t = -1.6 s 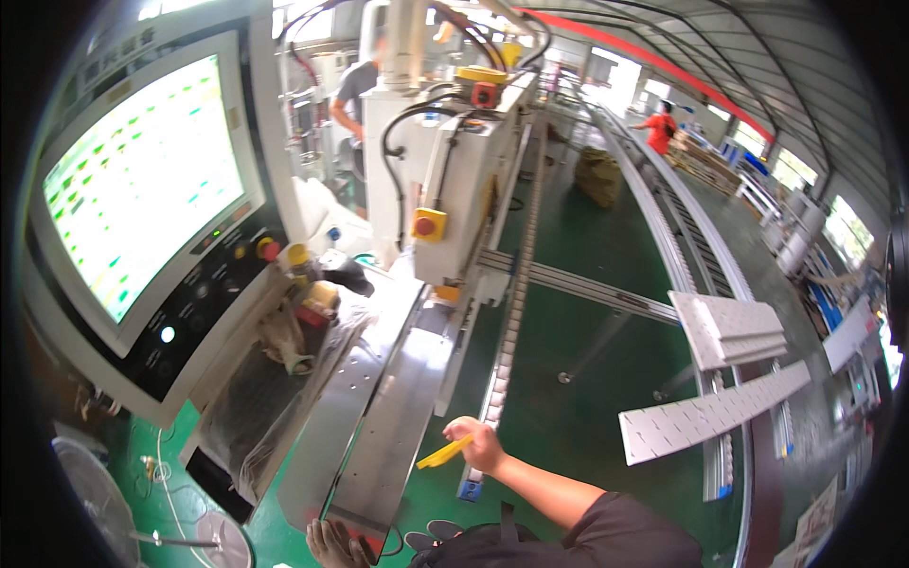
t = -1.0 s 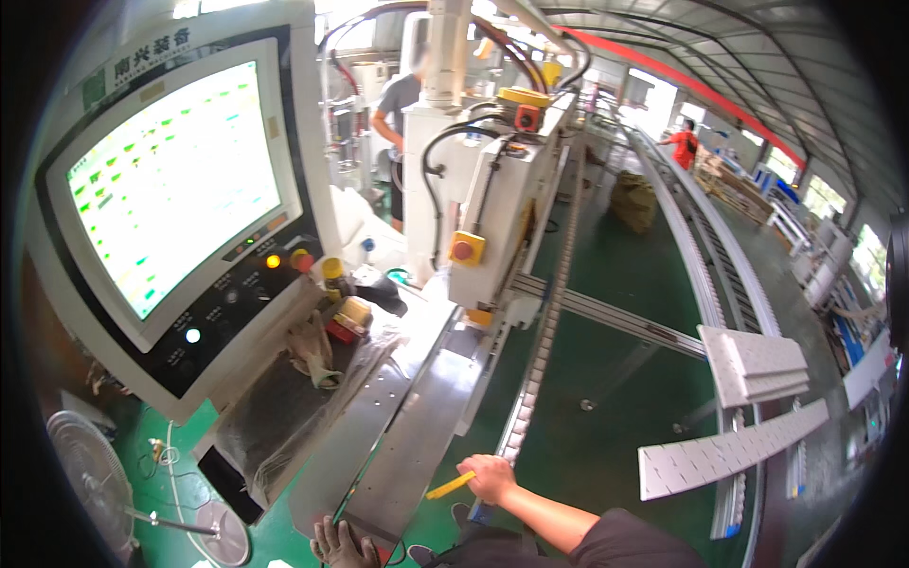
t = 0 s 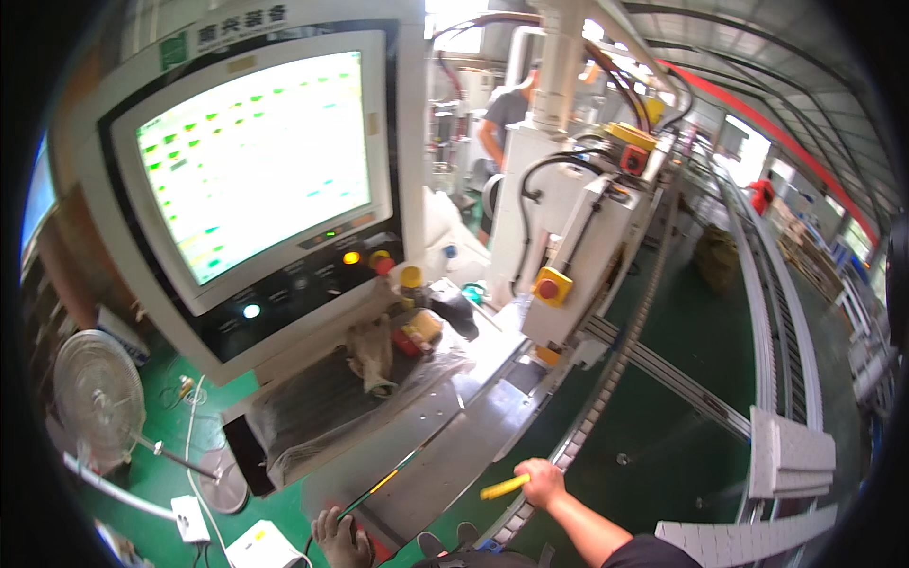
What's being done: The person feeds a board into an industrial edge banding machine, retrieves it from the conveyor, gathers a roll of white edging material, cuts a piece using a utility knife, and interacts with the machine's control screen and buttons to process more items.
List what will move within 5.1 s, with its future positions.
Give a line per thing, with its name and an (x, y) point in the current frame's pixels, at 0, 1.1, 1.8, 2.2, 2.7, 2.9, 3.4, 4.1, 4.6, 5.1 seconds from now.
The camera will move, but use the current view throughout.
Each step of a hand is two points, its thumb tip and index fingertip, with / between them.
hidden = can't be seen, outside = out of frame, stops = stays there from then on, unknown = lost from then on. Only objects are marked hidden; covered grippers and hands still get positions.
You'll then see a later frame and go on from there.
folded yellow strip: (506, 487) (507, 454) (527, 436) (332, 347) (330, 283) (350, 314) (381, 295) (413, 276) (443, 254) (537, 419)
right hand: (520, 475)/(516, 472) (530, 448)/(526, 444) (544, 424)/(534, 426) (357, 320)/(345, 310) (349, 282)/(347, 274) (369, 291)/(363, 284) (460, 259)/(459, 249) (427, 258)/(422, 243) (461, 249)/(456, 236) (560, 396)/(541, 401)

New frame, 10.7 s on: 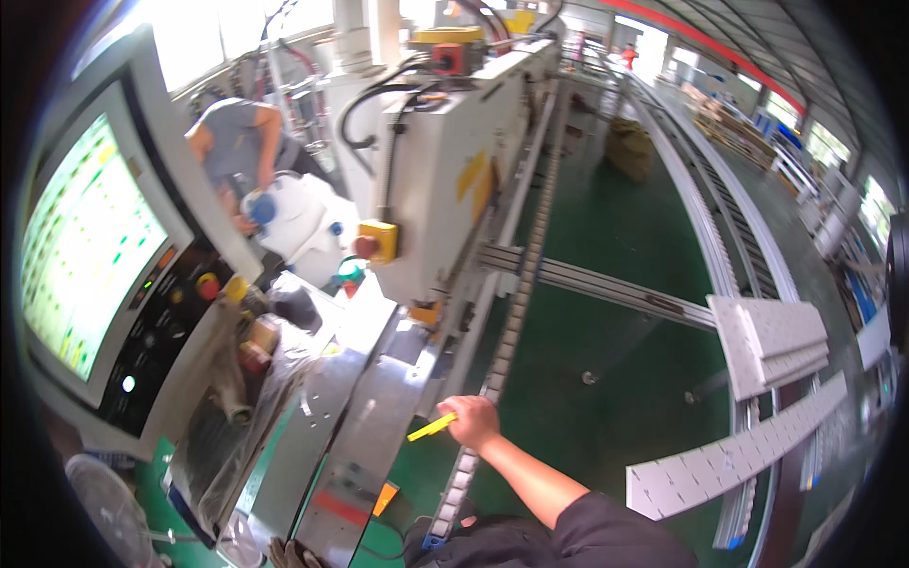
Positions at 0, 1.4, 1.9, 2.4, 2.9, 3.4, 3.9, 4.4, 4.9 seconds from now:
folded yellow strip: (432, 427) (438, 427) (422, 422) (207, 363) (242, 414) (437, 412) (428, 412) stops
right hand: (445, 406)/(449, 409) (454, 409)/(452, 409) (425, 405)/(423, 405) (205, 342)/(199, 335) (216, 378)/(207, 374) (446, 390)/(452, 394) (440, 393)/(444, 395) stops

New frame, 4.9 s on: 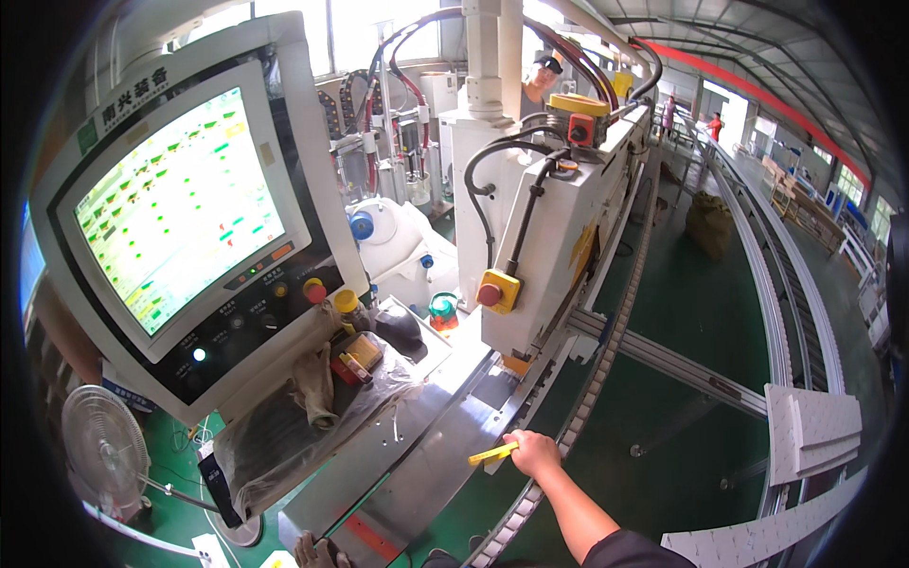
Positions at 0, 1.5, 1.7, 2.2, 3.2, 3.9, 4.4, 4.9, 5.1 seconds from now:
folded yellow strip: (494, 453) (237, 329) (394, 538) (407, 547) hidden hidden hidden hidden hidden
left hand: (341, 555)/(323, 541) (341, 556)/(327, 546) (336, 560)/(319, 545) outside/(380, 549) unknown
right hand: (510, 440)/(508, 438) (242, 335)/(231, 339) (320, 511)/(331, 526) (399, 553)/(393, 551) outside unknown

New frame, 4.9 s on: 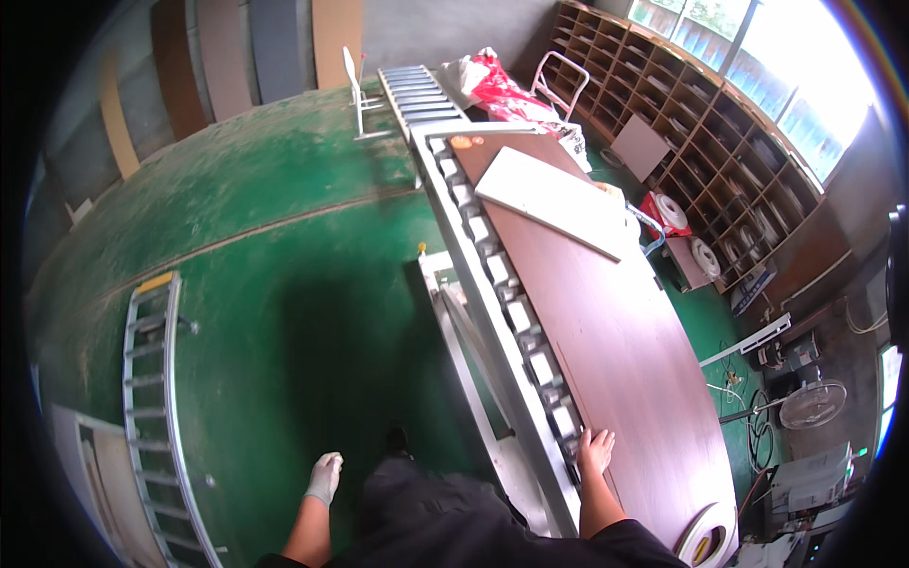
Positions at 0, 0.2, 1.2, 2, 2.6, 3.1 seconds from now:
white rectangular board with printed film: (554, 200) (554, 200) (547, 207) (500, 205) (484, 191) (536, 271)
left hand: (339, 455)/(341, 454) (349, 364)/(354, 367) (483, 222)/(480, 222) (440, 174)/(439, 190) (421, 127)/(422, 143) (512, 136)/(528, 152)
right hand: (589, 432)/(609, 432) (584, 422)/(605, 431) (484, 259)/(479, 265) (424, 230)/(417, 239) (460, 215)/(474, 226) (438, 352)/(472, 339)

